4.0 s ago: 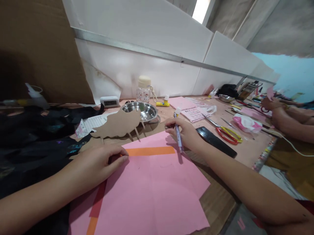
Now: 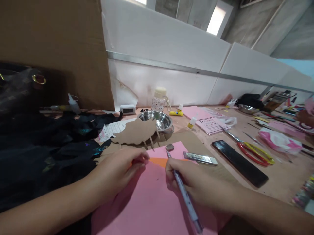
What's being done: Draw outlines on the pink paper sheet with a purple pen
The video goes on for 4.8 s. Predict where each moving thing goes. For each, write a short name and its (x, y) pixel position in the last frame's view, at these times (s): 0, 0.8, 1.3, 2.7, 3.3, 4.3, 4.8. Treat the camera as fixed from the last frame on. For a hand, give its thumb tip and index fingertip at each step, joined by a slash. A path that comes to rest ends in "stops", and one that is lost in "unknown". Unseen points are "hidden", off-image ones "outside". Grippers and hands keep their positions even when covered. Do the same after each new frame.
purple pen: (184, 193) (185, 166) (182, 169) (183, 168) (183, 169) (183, 165) (183, 164)
pink paper sheet with drawn outlines: (150, 206) (138, 216) (137, 215) (141, 212) stops
left hand: (142, 164)/(146, 161) (141, 171)/(146, 166) (142, 170)/(147, 161) (143, 185)/(151, 197) stops
right hand: (172, 189)/(172, 185) (171, 156)/(158, 168) (158, 178)/(167, 176) (159, 176)/(167, 176) (159, 177)/(167, 176) (157, 168)/(167, 169) (157, 165)/(168, 168)

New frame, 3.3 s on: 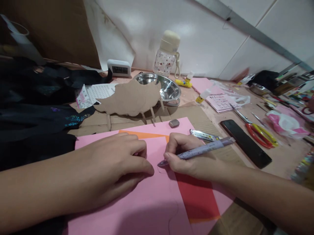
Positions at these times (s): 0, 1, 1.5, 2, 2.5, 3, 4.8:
purple pen: (196, 152) (196, 147) (196, 146) (196, 145) (206, 136) (273, 128) (225, 139)
pink paper sheet with drawn outlines: (137, 199) (137, 199) (137, 199) (137, 199) (134, 199) hidden (171, 166)
left hand: (140, 167)/(148, 181) (141, 168)/(152, 179) (141, 169)/(152, 182) (142, 169)/(152, 181) (143, 166)/(153, 135) unknown
right hand: (161, 159)/(172, 158) (160, 148)/(173, 149) (159, 144)/(173, 148) (159, 145)/(173, 148) (170, 129)/(178, 137) (231, 102)/(212, 112) (205, 134)/(212, 131)

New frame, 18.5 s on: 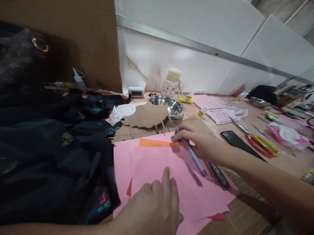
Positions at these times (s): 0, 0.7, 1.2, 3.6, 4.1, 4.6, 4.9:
purple pen: (191, 151) (216, 162) (226, 212) (182, 141) (180, 142) (181, 140) (213, 121)
pink paper sheet with drawn outlines: (172, 183) (166, 184) (155, 191) (151, 182) (151, 182) (151, 182) (162, 195)
small gray eraser: (174, 139) (183, 141) stops
left hand: (178, 206)/(171, 180) (177, 213)/(174, 181) (166, 211)/(166, 183) unknown
right hand: (177, 140)/(173, 143) (196, 152)/(195, 150) (220, 233)/(217, 228) (160, 152)/(167, 151) (161, 152)/(168, 149) (161, 149)/(168, 147) (182, 123)/(186, 128)

